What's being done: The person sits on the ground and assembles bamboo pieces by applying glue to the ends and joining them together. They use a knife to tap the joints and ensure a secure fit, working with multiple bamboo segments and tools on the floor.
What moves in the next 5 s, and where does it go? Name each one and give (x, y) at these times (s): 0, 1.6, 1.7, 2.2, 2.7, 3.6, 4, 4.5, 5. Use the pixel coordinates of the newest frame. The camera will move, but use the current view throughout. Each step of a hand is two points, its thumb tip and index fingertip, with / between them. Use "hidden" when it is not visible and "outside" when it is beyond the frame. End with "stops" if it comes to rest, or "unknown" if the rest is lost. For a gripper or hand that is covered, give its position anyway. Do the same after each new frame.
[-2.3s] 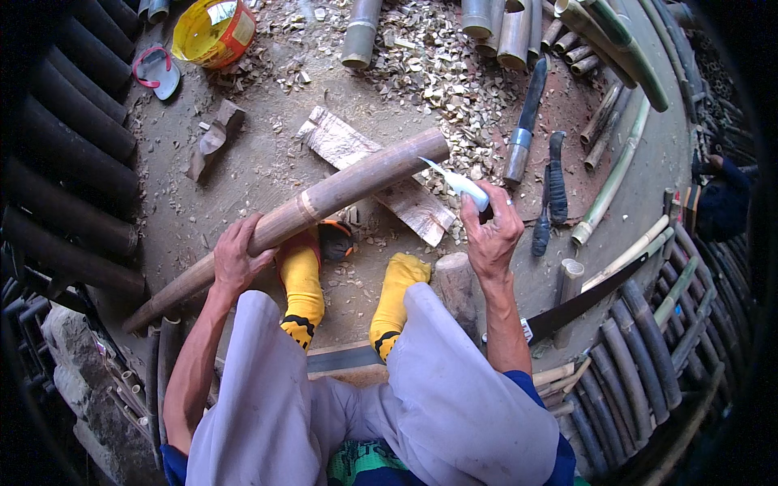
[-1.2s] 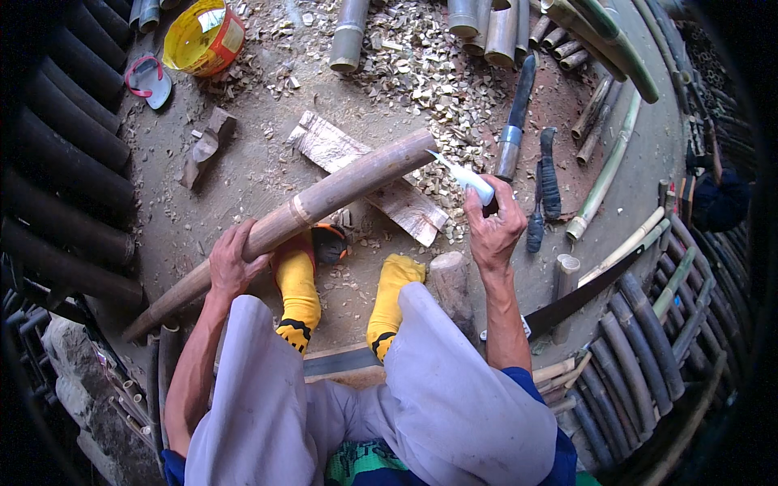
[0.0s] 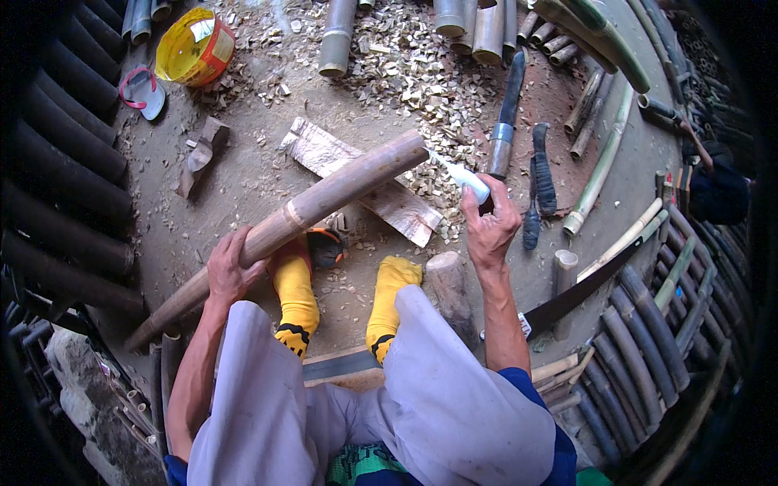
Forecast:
long brown bamboo pole: (278, 226) (274, 227) (274, 227) (271, 223) (258, 212) (276, 197) (276, 195) (234, 227) (234, 227)
small white glue bottle: (468, 182) (536, 267) stops
pale notched wooden block: (362, 183) (362, 183) (362, 183) (362, 183) (392, 177) (461, 206) stops
short bamboo tube with a hole: (490, 24) (490, 24) (490, 24) (490, 24) (490, 24) (488, 7) (488, 51) (319, 221) (327, 202)
left hand: (263, 260)/(248, 226) (259, 258)/(248, 226) (260, 259)/(248, 227) (260, 257)/(245, 224) (245, 249)/(233, 216) (265, 231)/(253, 197) (262, 224)/(250, 194) (267, 179)/(271, 161) (298, 238)/(302, 241)
right hand: (467, 190)/(478, 177) (524, 261)/(531, 265) (523, 260)/(532, 264) (446, 243)/(465, 218) (428, 237)/(441, 182) (483, 41)/(514, 45) (501, 115)/(477, 110) (448, 250)/(421, 230) (434, 133)/(435, 132)

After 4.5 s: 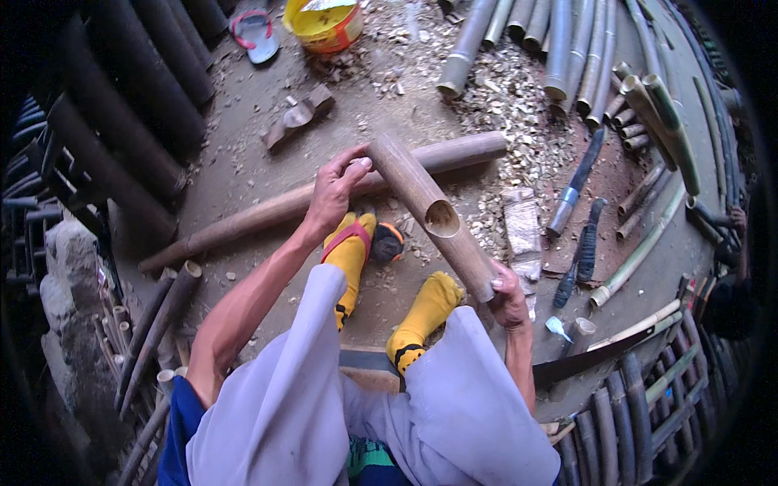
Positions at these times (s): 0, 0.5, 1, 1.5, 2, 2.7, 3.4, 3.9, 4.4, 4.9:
long brown bamboo pole: (319, 194) (319, 194) (319, 194) (326, 183) (330, 181) (344, 174) (353, 171) (352, 170) (344, 175) (335, 178)
short bamboo tube with a hole: (435, 214) (434, 204) (439, 193) (433, 186) (428, 185) (440, 180) stops
left hand: (365, 163)/(370, 148) (365, 228)/(366, 231) (344, 215)/(345, 190) (310, 209)/(319, 173) (305, 213)/(312, 172) (400, 212)/(398, 147) (405, 210)/(406, 144) stops
right hand: (499, 283)/(477, 259) (513, 178)/(512, 177) (514, 166)/(512, 167) (507, 156)/(506, 148) (500, 158)/(501, 154) (497, 159)/(496, 156) (487, 165)/(494, 153) (487, 165)/(492, 153) (585, 224)/(603, 214) (583, 255)/(596, 240)

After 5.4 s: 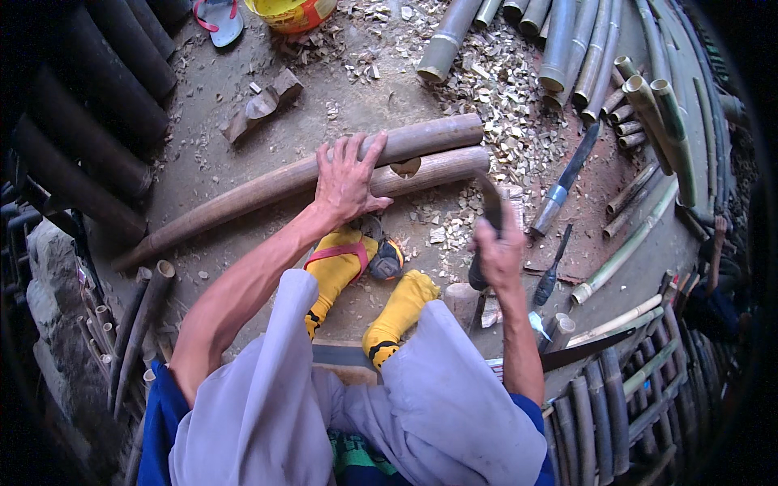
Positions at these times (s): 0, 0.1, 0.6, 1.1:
knife with black wrapped handle: (489, 225) (466, 220) (451, 206) (453, 204)
right hand: (480, 224)/(486, 199) (453, 214)/(458, 179) (442, 197)/(439, 168) (445, 196)/(442, 169)

